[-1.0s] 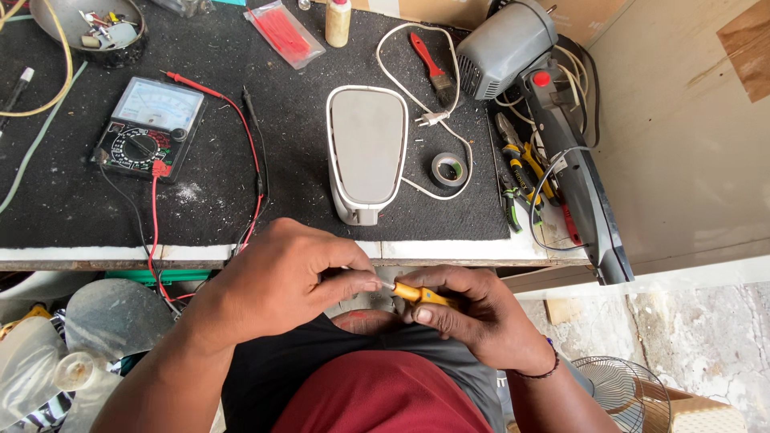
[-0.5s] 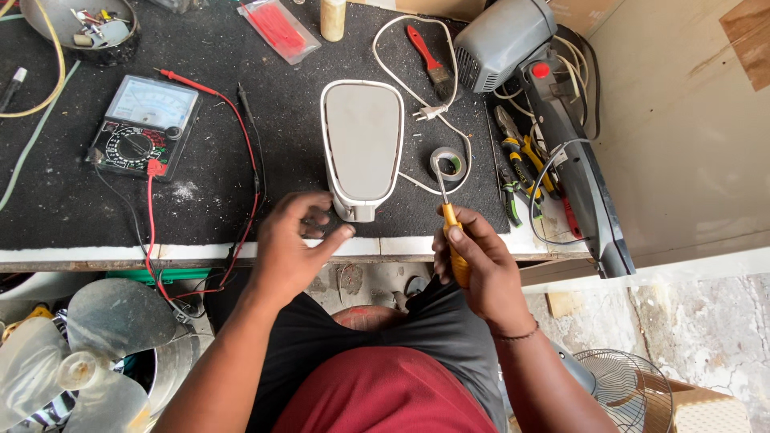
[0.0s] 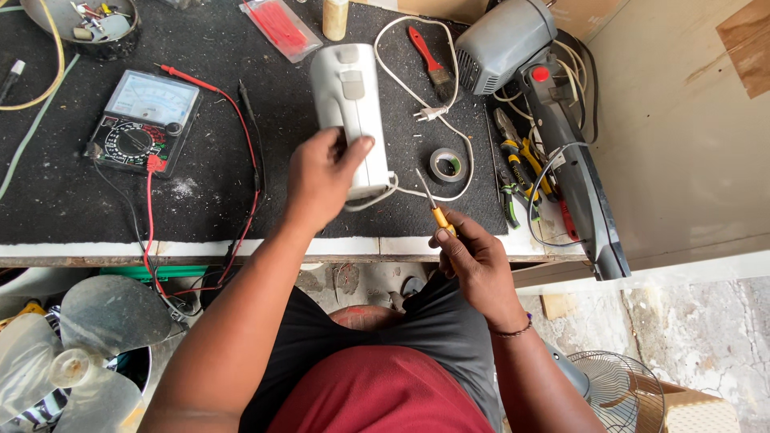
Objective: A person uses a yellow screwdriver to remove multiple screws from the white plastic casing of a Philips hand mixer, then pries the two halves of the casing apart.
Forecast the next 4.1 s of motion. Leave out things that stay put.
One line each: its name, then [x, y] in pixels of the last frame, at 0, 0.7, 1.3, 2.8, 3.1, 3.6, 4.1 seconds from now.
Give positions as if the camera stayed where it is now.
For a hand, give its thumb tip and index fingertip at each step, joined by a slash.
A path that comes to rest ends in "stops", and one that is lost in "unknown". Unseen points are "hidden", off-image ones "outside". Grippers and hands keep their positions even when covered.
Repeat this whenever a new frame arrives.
yellow screwdriver: [442, 219] [415, 209] [402, 209] [413, 203] [415, 189] [424, 161] hidden
left hand: [369, 138]/[360, 148] [372, 125]/[363, 127] [375, 129]/[363, 132] [377, 124]/[366, 129] [378, 125]/[367, 129] [391, 129]/[376, 137] [395, 130]/[378, 138]
right hand: [439, 234]/[436, 210] [412, 223]/[409, 186] [397, 230]/[402, 184] [413, 222]/[405, 179] [422, 202]/[410, 177] [429, 161]/[458, 195] [468, 172]/[457, 175]

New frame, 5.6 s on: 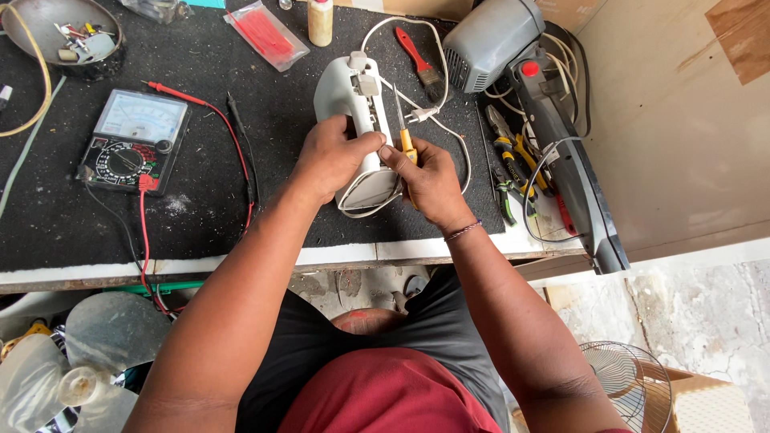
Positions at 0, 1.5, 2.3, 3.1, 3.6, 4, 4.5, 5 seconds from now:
yellow screwdriver: [408, 144] [433, 168] [443, 170] [464, 162] [456, 175] [447, 191] stops
white Philips hand mixer body: [359, 132] [374, 145] [377, 143] [356, 151] [348, 157] [344, 154] [347, 166] [353, 156]
white plastic mixer casing half: [339, 115] [359, 135] [371, 134] [355, 145] [350, 145] [345, 136] [348, 120] [424, 91]
left hand: [385, 133]/[367, 133] [346, 138]/[306, 126] [330, 96]/[322, 91] [329, 162]/[288, 112] [339, 174]/[283, 120] [348, 187]/[283, 122] stops
right hand: [379, 150]/[385, 155] [417, 152]/[414, 164] [430, 155]/[423, 160] [456, 170]/[470, 146] [375, 182]/[388, 130] [352, 184]/[370, 130] [350, 164]/[372, 117] [433, 121]/[433, 98]

